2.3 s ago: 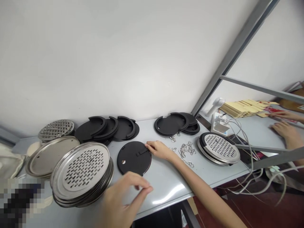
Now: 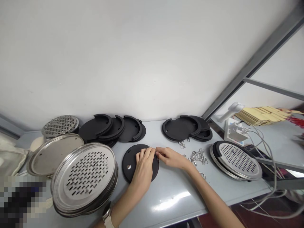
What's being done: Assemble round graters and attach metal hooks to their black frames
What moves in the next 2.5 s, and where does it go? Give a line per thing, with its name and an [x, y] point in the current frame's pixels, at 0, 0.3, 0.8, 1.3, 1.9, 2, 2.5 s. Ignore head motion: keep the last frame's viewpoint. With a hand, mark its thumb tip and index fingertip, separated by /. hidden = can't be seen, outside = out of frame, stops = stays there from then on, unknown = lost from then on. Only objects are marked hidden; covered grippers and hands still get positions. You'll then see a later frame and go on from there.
small metal hook: [156, 153] [156, 152] [155, 151] [155, 152] [156, 152] [155, 153] [157, 167]
left hand: [149, 158]/[157, 151] [150, 157]/[157, 150] [151, 157]/[155, 149] [150, 158]/[155, 151] [147, 158]/[155, 151] [148, 158]/[155, 151] [152, 173]/[159, 166]
right hand: [157, 154]/[161, 159] [157, 155]/[161, 159] [157, 154]/[163, 158] [157, 153]/[162, 158] [156, 154]/[159, 159] [156, 155]/[159, 160] [158, 167]/[161, 175]

